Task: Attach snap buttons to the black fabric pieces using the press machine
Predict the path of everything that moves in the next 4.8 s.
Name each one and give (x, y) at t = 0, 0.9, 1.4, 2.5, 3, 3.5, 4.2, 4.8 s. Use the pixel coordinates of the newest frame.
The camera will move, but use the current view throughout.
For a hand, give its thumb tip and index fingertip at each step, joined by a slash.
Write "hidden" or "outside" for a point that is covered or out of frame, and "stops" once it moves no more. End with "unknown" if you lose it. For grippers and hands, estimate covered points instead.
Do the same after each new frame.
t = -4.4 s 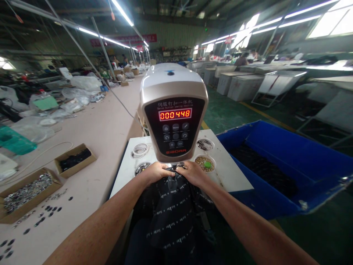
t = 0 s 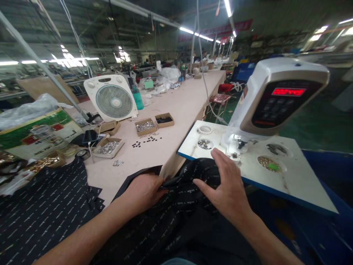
black printed fabric piece: (179, 210) (162, 221) (161, 218) hidden (180, 193) (176, 229) (177, 249) (178, 241)
small metal snap part: hidden hidden hidden (161, 136) (159, 139) (179, 210) (184, 227) (183, 225)
left hand: (166, 188)/(160, 190) (167, 207)/(166, 205) (167, 196)/(167, 200) unknown
right hand: (196, 177)/(206, 154) (181, 200)/(180, 197) (173, 191)/(169, 186) (162, 136)/(161, 137) (161, 140)/(160, 142) (180, 212)/(182, 209) (188, 230)/(183, 218) (184, 260)/(182, 222)

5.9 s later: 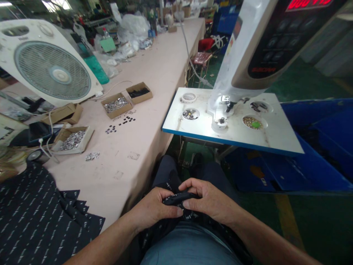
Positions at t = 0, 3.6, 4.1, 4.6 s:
black printed fabric piece: (179, 210) hidden hidden (223, 152)
right hand: (183, 205)/(180, 192) (238, 106)/(238, 109) (240, 110)/(238, 113) (230, 163)/(222, 144)

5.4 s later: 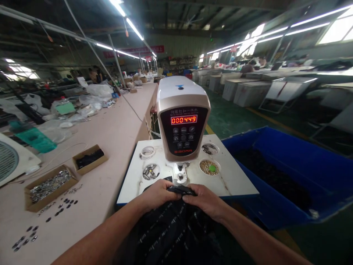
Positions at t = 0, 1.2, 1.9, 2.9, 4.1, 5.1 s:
black printed fabric piece: (175, 228) (181, 213) (178, 214) (181, 215) hidden hidden
left hand: (181, 197)/(178, 199) (181, 175)/(180, 176) (182, 175)/(180, 176) (175, 172)/(173, 173) unknown
right hand: (183, 199)/(182, 197) (181, 172)/(184, 176) (182, 169)/(183, 172) (184, 168)/(183, 166) unknown

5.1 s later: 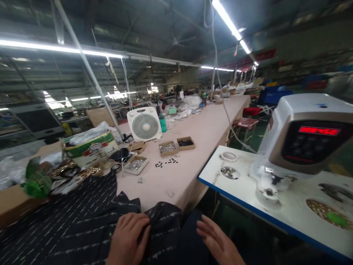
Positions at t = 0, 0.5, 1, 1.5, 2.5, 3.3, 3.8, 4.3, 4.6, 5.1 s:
black printed fabric piece: (141, 232) (161, 261) (191, 255) (192, 243) (197, 250) (202, 226) (195, 226) (190, 226) outside outside
small metal snap part: hidden hidden hidden hidden hidden hidden (177, 160) (183, 186) (198, 239) (207, 258)
left hand: (146, 224)/(150, 220) (181, 238)/(184, 188) (199, 217)/(196, 219) (185, 230)/(180, 228) (189, 239)/(194, 236) (191, 238)/(184, 237) unknown
right hand: (207, 233)/(200, 217) (202, 225)/(196, 219) (198, 227)/(200, 216) (197, 231)/(195, 225) (195, 219)/(192, 217) (181, 174)/(182, 173) (178, 160)/(178, 163) (184, 185)/(186, 188) (198, 238)/(201, 236) (210, 261)/(210, 246)

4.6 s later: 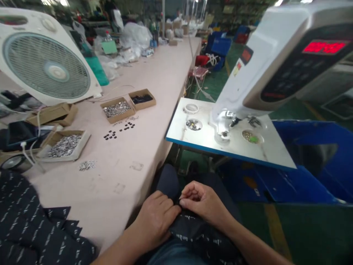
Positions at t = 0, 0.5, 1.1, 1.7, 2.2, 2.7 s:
black printed fabric piece: (196, 236) (207, 255) (210, 261) (204, 243) (194, 229) (199, 229)
small metal snap part: (180, 200) (194, 217) (197, 223) hidden hidden hidden
left hand: (172, 216)/(179, 211) (188, 235)/(194, 225) (191, 235)/(195, 228) (185, 232)/(189, 232) (188, 231)/(184, 232) (191, 232)/(182, 233)
right hand: (180, 200)/(182, 196) (198, 218)/(194, 204) (202, 226)/(193, 220) outside/(190, 217) (202, 226)/(182, 207) (200, 225)/(187, 207)

